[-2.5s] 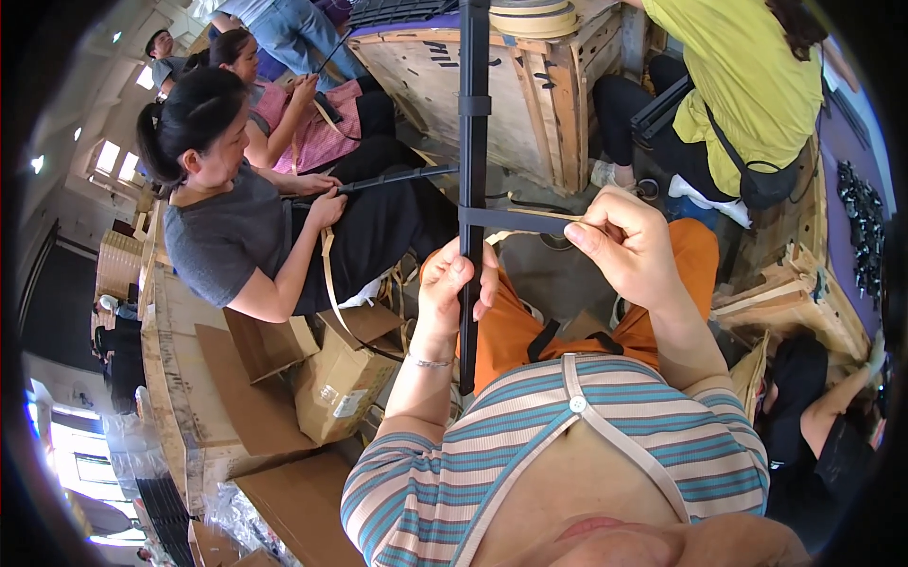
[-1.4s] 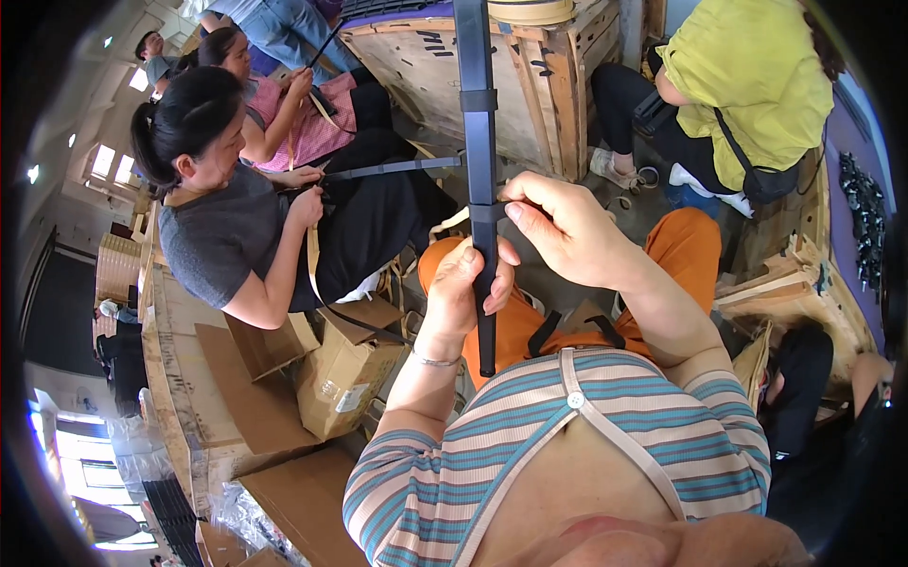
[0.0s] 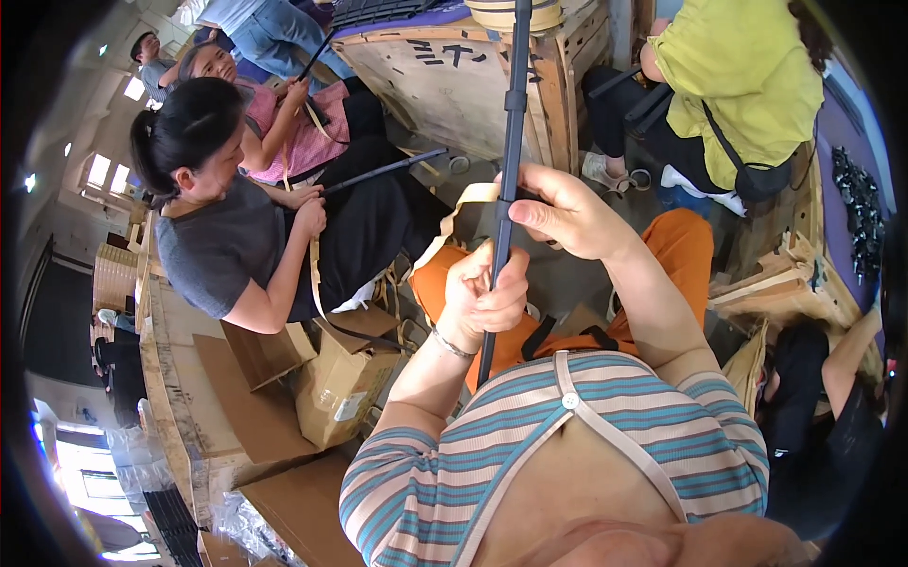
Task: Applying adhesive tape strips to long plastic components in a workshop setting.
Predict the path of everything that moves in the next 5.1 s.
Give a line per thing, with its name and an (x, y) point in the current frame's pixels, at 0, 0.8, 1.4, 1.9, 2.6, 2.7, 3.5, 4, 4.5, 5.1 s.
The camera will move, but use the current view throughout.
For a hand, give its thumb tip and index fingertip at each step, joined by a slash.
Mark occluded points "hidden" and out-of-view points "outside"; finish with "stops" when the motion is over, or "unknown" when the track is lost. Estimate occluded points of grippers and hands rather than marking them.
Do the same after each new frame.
long black plastic bar: (504, 227) (457, 163) (520, 205) (521, 190) (524, 189) (523, 190) (520, 172) (478, 129) (516, 117) (591, 110)
black foam tape strip with yellow backing: (472, 198) (522, 229) (561, 224) (539, 238) (537, 235) (537, 236) (534, 217) (524, 179) (554, 174) (617, 178)
left hand: (475, 238)/(491, 287) (501, 205)/(498, 218) (525, 276)/(543, 278) (515, 265)/(541, 276) (518, 264)/(543, 274) (517, 265)/(544, 276) (514, 254)/(540, 266) (486, 208)/(488, 216) (490, 209)/(519, 226) (579, 208)/(593, 225)
right hand: (512, 207)/(491, 193) (555, 251)/(556, 261) (577, 219)/(568, 241) (543, 227)/(555, 241) (537, 230)/(549, 241) (537, 232)/(549, 244) (523, 220)/(527, 229) (544, 179)/(545, 183) (575, 177)/(573, 186) (627, 171)/(620, 175)

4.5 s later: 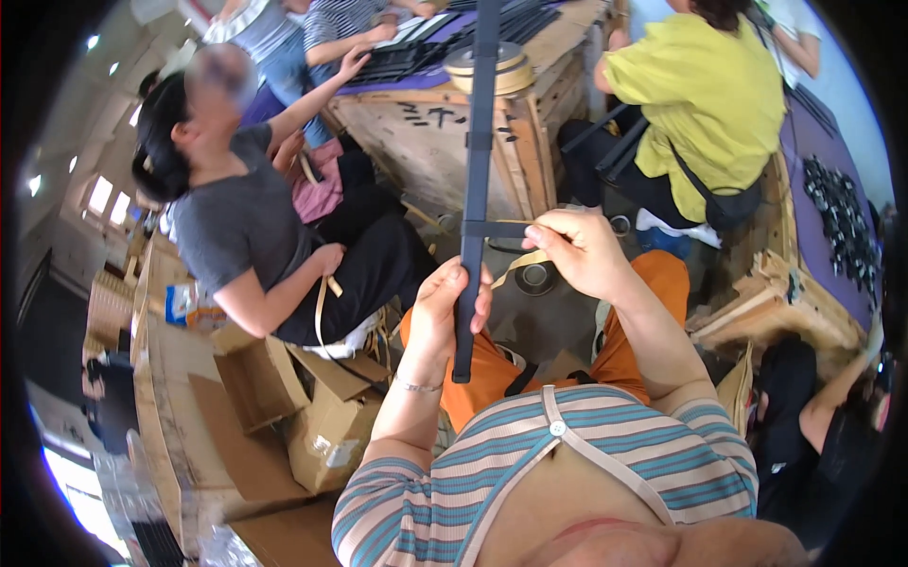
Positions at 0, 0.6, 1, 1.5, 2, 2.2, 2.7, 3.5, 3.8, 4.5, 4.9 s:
long black plastic bar: (477, 181) (540, 169) (568, 151) (545, 176) (562, 190) (565, 191) (530, 195) (573, 197) (567, 209) (550, 211) (574, 234)
black foam tape strip with yellow backing: (514, 230) (570, 227) (594, 221) (590, 237) (588, 250) (581, 243) (557, 248) (581, 268) (565, 267) (562, 270) (505, 302)
left hand: (457, 264)/(485, 278) (533, 258)/(551, 272) (567, 245)/(567, 232) (527, 256)/(557, 266) (523, 267)/(566, 299) (528, 267)/(569, 298) (522, 280)/(547, 285) (548, 279)/(577, 291) (527, 283)/(561, 304) (519, 285)/(556, 316) (531, 310)/(565, 346)
right hand: (531, 230)/(531, 238) (578, 220)/(575, 224) (604, 218)/(602, 226) (614, 242)/(615, 244) (603, 249)/(605, 257) (595, 254)/(594, 250) (573, 266)/(581, 261) (589, 275)/(593, 281) (573, 279)/(582, 275) (558, 263)/(548, 273) (507, 299)/(503, 299)

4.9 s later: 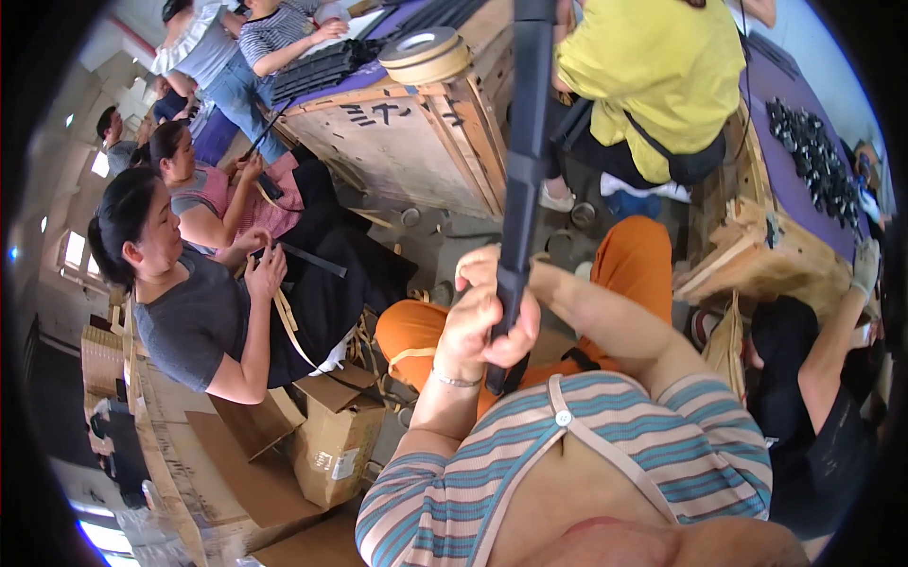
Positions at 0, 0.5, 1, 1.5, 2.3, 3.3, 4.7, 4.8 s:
long black plastic bar: (519, 213) (473, 176) (508, 158) (449, 103) (417, 109) (442, 123) (406, 131) (403, 133)
black foam tape strip with yellow backing: (465, 291) (491, 222) (498, 195) (505, 239) (479, 275) (465, 257) (453, 277) (451, 276)
left hand: (481, 301)/(527, 332) (463, 261)/(472, 309) (491, 246)/(532, 267) (476, 270)/(473, 265) (461, 273)/(458, 271) (435, 275)/(469, 279) (430, 302)/(441, 348) (434, 305)/(437, 351)
right hand: (467, 288)/(464, 288) (484, 242)/(461, 227) (520, 199)/(491, 206) (514, 239)/(484, 246) (499, 279)/(499, 288) (468, 256)/(471, 265) (453, 276)/(462, 284) (448, 277)/(456, 286)

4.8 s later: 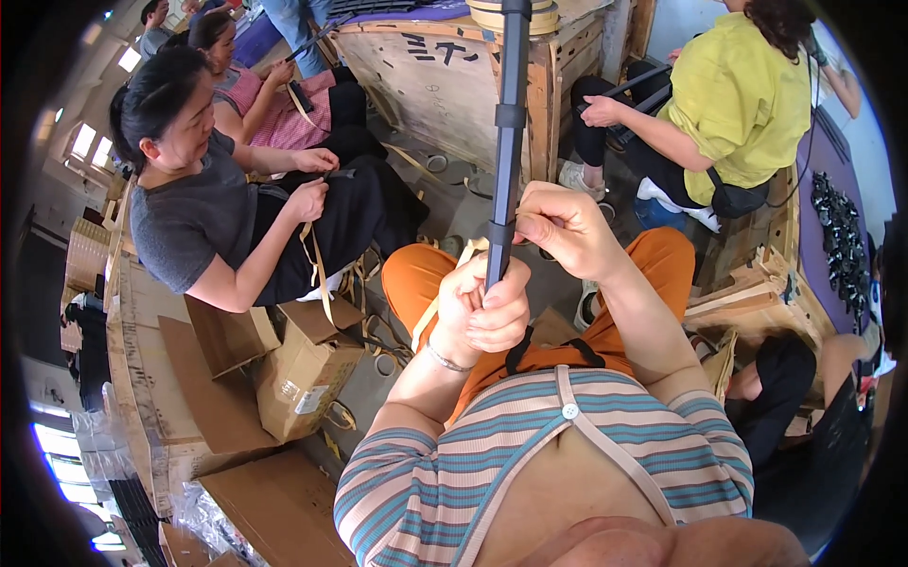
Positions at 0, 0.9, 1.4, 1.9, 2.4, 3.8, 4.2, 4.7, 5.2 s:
long black plastic bar: (515, 64) (490, 73) (460, 75) (469, 76) (483, 80) (485, 83) (502, 96) (528, 94) (532, 68)
black foam tape strip with yellow backing: (518, 224) (498, 226) (513, 228) (527, 227) (518, 226) (509, 181) (521, 172) (511, 172) (498, 179)
left hand: (493, 249)/(482, 299) (493, 245)/(493, 250) (469, 251)/(486, 261) (447, 252)/(491, 268) (457, 249)/(507, 272) (465, 225)/(500, 279) (495, 219)/(526, 258) (496, 229)/(543, 246) (497, 229)/(523, 250)
right hand: (518, 223)/(518, 236) (505, 228)/(515, 228) (532, 233)/(546, 235) (554, 229)/(577, 233) (525, 241)/(518, 211) (519, 193)/(495, 185) (496, 190)/(499, 192) (516, 181)/(509, 184) (519, 195)/(508, 201)

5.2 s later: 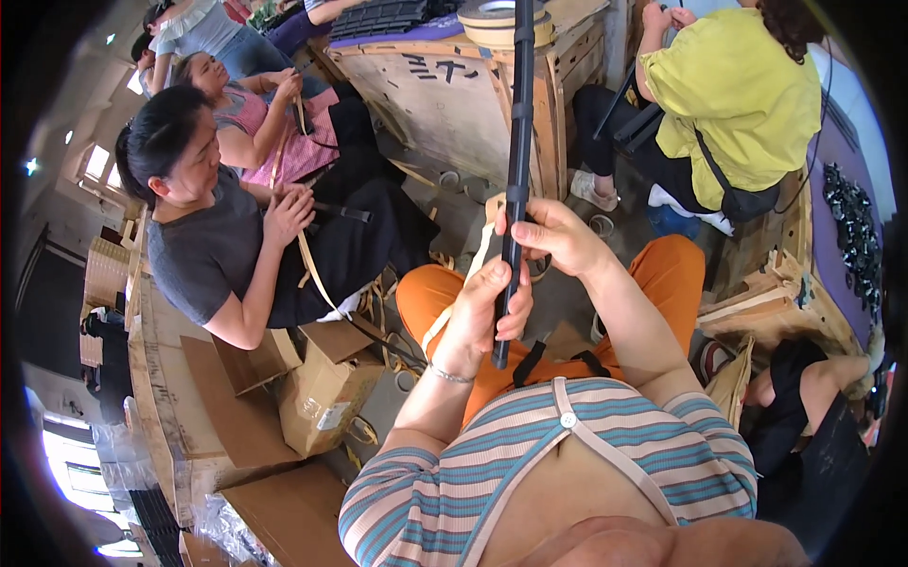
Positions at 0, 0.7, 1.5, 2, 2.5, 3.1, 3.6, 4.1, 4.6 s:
long black plastic bar: (522, 92) (489, 120) (441, 28) outside hidden hidden hidden hidden hidden
black foam tape strip with yellow backing: (495, 210) (546, 235) (558, 274) (545, 275) (549, 232) (524, 187) (506, 212) (497, 224) (494, 227)
left hand: (497, 259)/(525, 278) (501, 264)/(493, 267) (459, 108)/(453, 113) (444, 5)/(452, 17) (485, 134)/(490, 149) (545, 257)/(539, 258) (480, 105)/(476, 103) outside outside
right hand: (516, 226)/(506, 230) (546, 262)/(537, 260) (553, 286)/(550, 291) (537, 289)/(536, 293) (546, 238)/(535, 238) (539, 173)/(507, 188) (523, 222)/(523, 234) (513, 223)/(512, 235) (509, 226)/(507, 238)

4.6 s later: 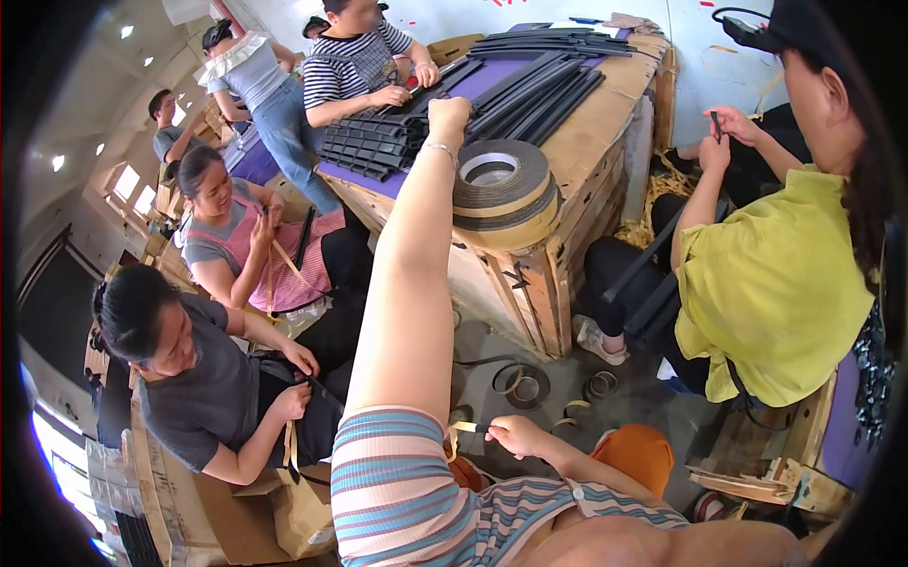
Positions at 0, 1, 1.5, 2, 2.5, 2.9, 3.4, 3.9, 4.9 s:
black foam tape strip with yellow backing: (475, 428) (467, 437) (466, 434) (475, 423) (477, 433) (472, 499) (427, 543) (436, 548) (457, 514)
long black plastic bar: hidden (505, 95) (520, 90) (424, 82) (276, 502) (327, 532) (382, 515) (420, 528) (432, 520)
left hand: (459, 106)/(452, 107) (475, 133)/(466, 131) (483, 119)/(469, 118) (391, 177)/(387, 194) (268, 523)/(340, 501) (317, 539)/(353, 532) (412, 527)/(427, 524) (425, 538)/(443, 529) (429, 520)/(451, 529)
right hand: (491, 429)/(489, 438) (481, 436)/(481, 443) (481, 433)/(479, 439) (491, 425)/(490, 432) (496, 436)/(505, 448) (504, 513)/(516, 522) (442, 555)/(446, 553) (448, 554)/(448, 557) (453, 512)/(464, 510)

